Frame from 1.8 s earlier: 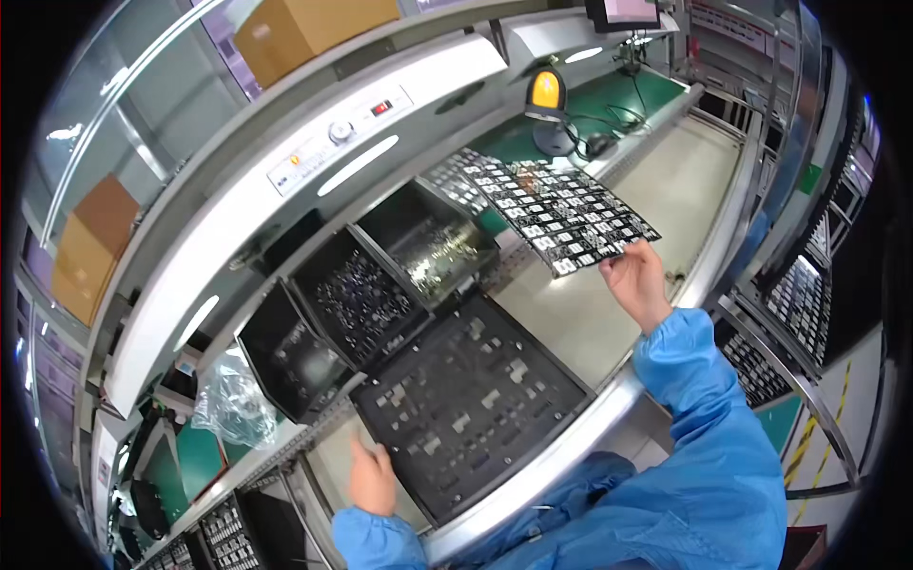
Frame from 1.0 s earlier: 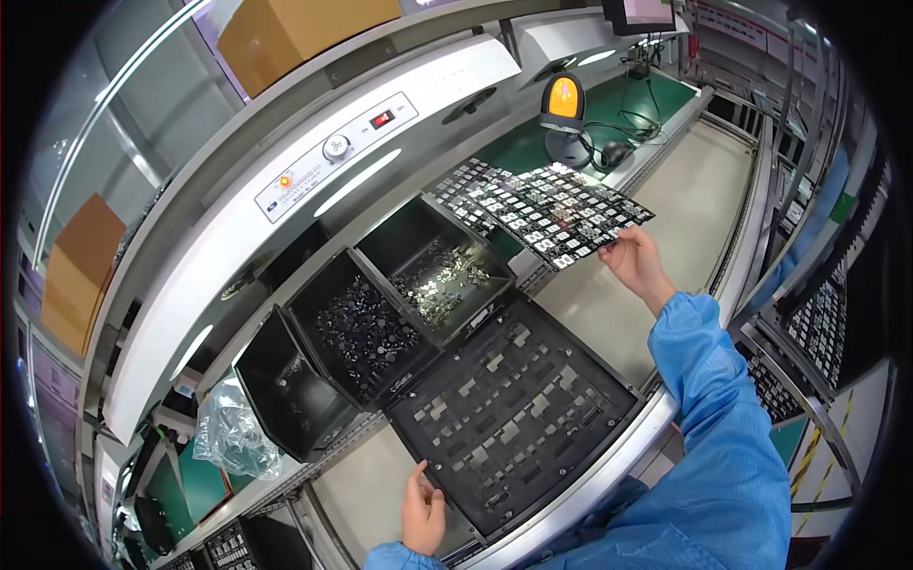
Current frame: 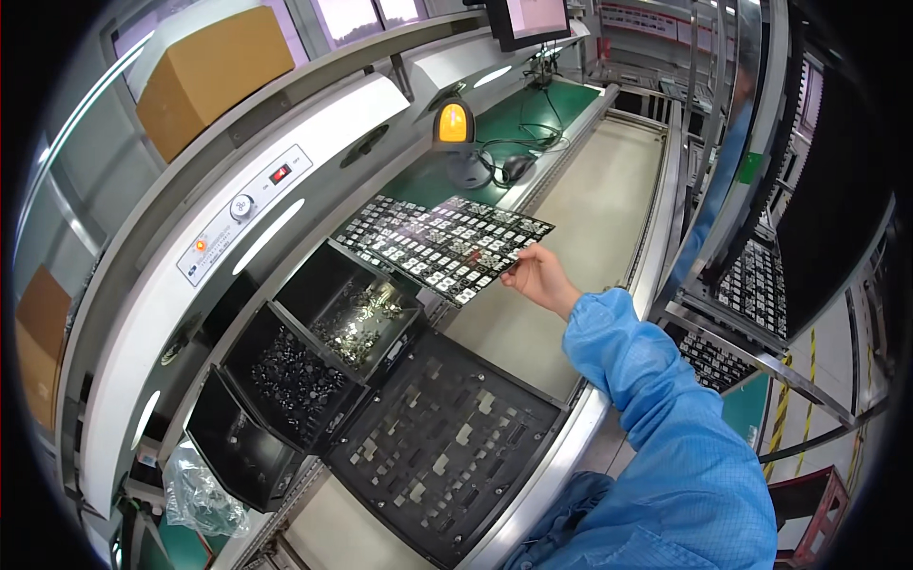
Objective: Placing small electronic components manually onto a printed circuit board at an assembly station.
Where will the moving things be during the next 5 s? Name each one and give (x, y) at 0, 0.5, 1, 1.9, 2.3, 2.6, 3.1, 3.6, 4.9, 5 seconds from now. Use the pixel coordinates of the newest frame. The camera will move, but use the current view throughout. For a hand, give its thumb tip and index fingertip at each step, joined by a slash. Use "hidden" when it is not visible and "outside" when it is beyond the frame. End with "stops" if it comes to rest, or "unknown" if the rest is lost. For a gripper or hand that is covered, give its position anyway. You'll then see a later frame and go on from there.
black and white circuit board panel: (459, 247) (465, 242) (469, 256) (478, 289) (421, 405) (466, 452) (477, 427) (470, 420) (469, 419) (470, 427)

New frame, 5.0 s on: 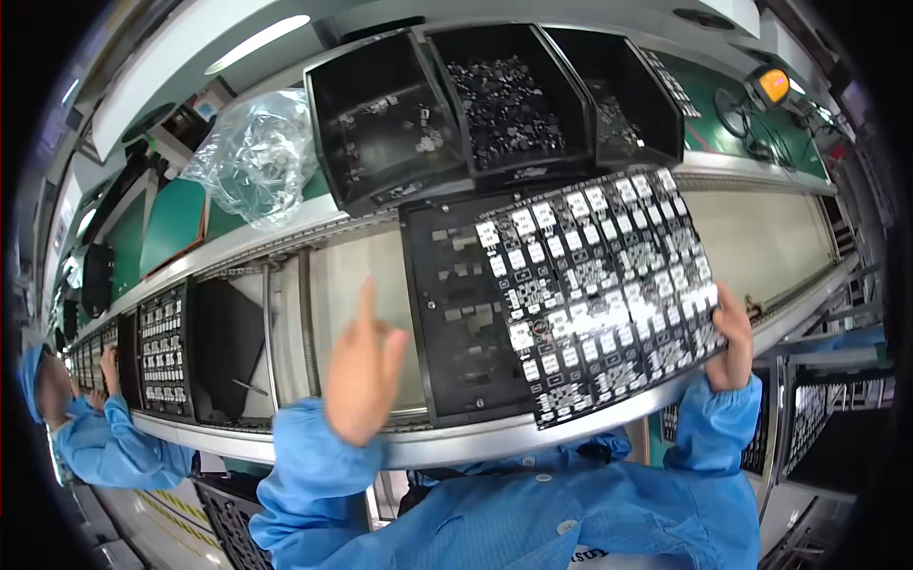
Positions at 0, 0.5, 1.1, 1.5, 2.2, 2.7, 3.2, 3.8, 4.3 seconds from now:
black and white circuit board panel: (602, 294) (608, 287) (587, 284) (576, 288) stops
black board carrier tray: (531, 302) (597, 282) (580, 288) stops
left hand: (397, 337)/(361, 279) (487, 344)/(486, 284) (522, 393)/(544, 335) (529, 406)/(535, 341) (513, 276)/(521, 249) (488, 237)/(489, 200) (494, 238)/(495, 207) (496, 237)/(500, 217) (493, 235)/(494, 209)
right hand: (718, 310)/(702, 276) (705, 309)/(699, 273) (680, 311)/(689, 272) (637, 380)/(628, 339) (685, 369)/(674, 330) (684, 335)/(680, 313) (590, 196)/(586, 180) (575, 198)/(582, 201) (630, 187)/(630, 182)

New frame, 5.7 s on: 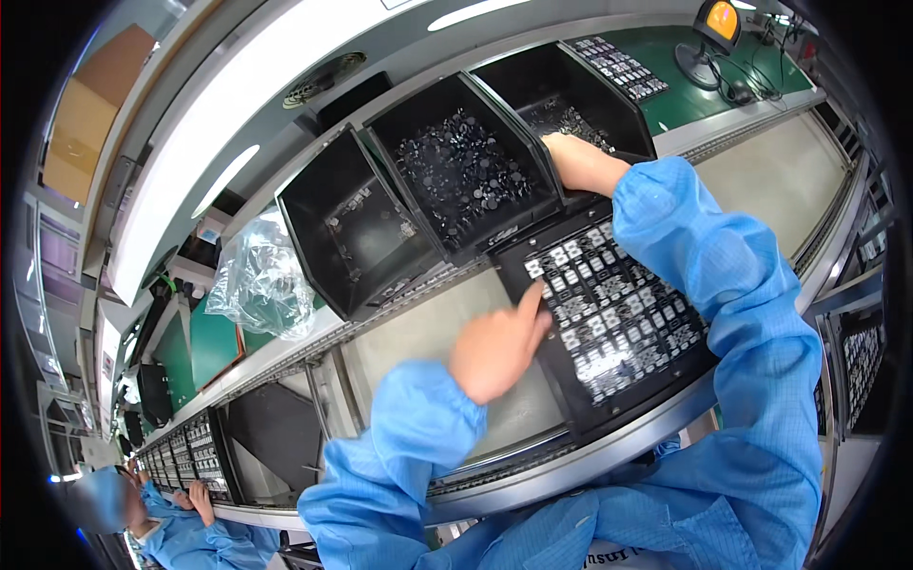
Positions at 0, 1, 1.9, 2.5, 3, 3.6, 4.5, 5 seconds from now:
small round black component: hidden (502, 198) (532, 255) (543, 255) (541, 254) hidden hidden hidden
left hand: (538, 319)/(529, 282) (501, 205)/(501, 193) (527, 269)/(533, 238) (527, 262)/(547, 243) (525, 265)/(545, 247) (524, 273)/(537, 266) (504, 183)/(496, 180) (508, 246)/(509, 226)
right hand: (539, 168)/(531, 161) (561, 210)/(556, 209) (560, 227)/(555, 215) (566, 198)/(562, 188) (578, 173)/(572, 161) (553, 162)/(549, 157) (568, 327)/(565, 322) (566, 342)/(565, 335)

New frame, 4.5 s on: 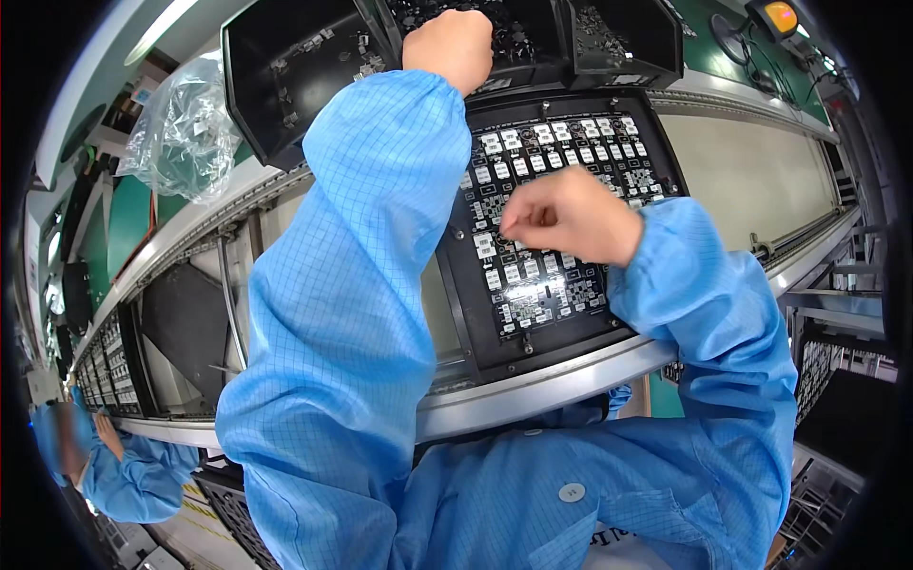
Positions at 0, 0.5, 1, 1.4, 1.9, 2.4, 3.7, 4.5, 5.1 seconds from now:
small round black component: hidden hidden (479, 240) (473, 247) (476, 248) (465, 248) (443, 261) hidden hidden
left hand: (480, 51)/(470, 46) (461, 113)/(468, 91) (470, 246)/(482, 232) (470, 252)/(481, 236) (472, 254)/(481, 238) (459, 255)/(470, 239) (496, 51)/(491, 44) (474, 48)/(471, 50) (479, 51)/(472, 55)
right hand: (515, 233)/(511, 226) (508, 250)/(508, 241) (592, 10)/(589, 7) (553, 41)/(546, 34) (577, 25)/(573, 19) (592, 15)/(584, 8) (492, 146)/(478, 135) (480, 146)/(456, 126) (472, 149)/(434, 124)

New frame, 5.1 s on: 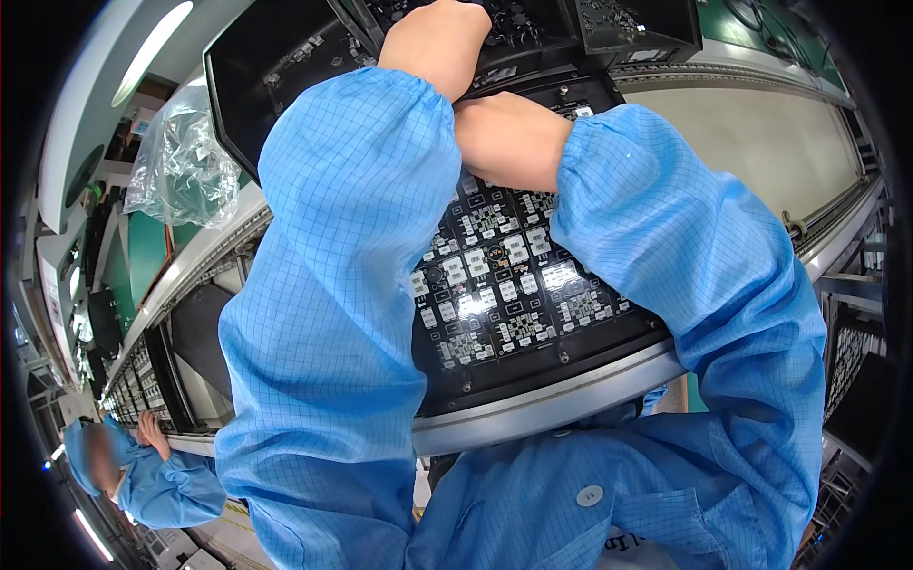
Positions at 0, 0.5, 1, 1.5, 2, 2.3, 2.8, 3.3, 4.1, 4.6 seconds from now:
left hand: (461, 42)/(456, 48) (421, 111)/(430, 88) (441, 161)/(445, 145) (436, 166)/(439, 146) (432, 164)/(434, 147) (443, 161)/(451, 145) (365, 180)/(353, 148) (377, 225)/(341, 175) (384, 71)/(389, 72) (483, 75)/(487, 65)
right hand: (469, 150)/(424, 129) outside (591, 18)/(579, 12) (618, 12)/outside (612, 11)/outside (632, 3)/outside outside (557, 231)/(544, 221) (520, 242)/(493, 201) (575, 23)/(565, 10)

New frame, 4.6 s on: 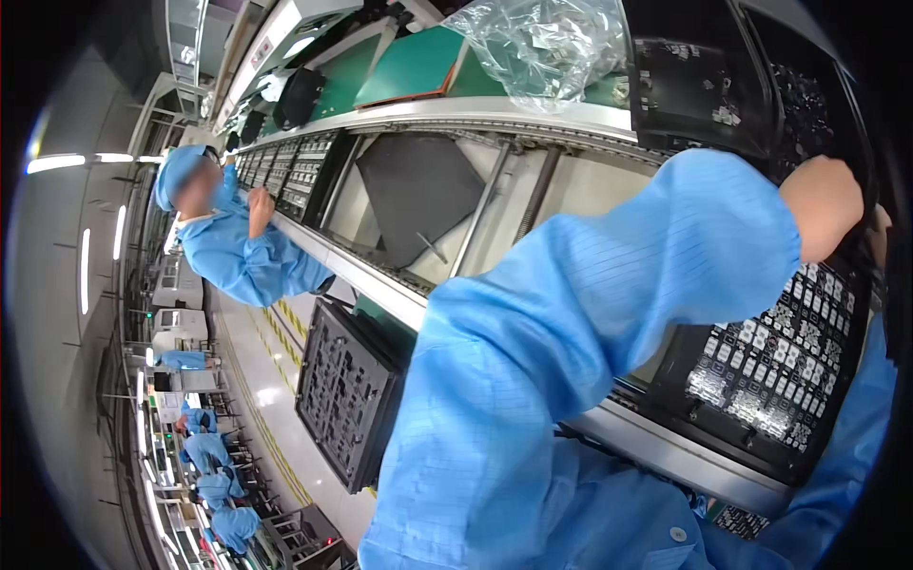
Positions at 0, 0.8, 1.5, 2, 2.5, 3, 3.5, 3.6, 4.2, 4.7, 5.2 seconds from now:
small round black component: hidden hidden hidden hidden hidden hidden hidden hidden (828, 279) (807, 255) (803, 254)
left hand: (830, 222)/(833, 216) (754, 332)/(774, 332) (745, 325)/(756, 319) (738, 335)/(760, 330) (819, 171)/(829, 168) (814, 169)/(826, 166) (815, 206)/(833, 213) (815, 205)/(833, 212) (830, 276)/(830, 267) (803, 257)/(809, 248) (798, 256)/(804, 243)
right hand: (860, 209)/(860, 192) (878, 212)/(874, 201) (879, 212)/(875, 202) unknown

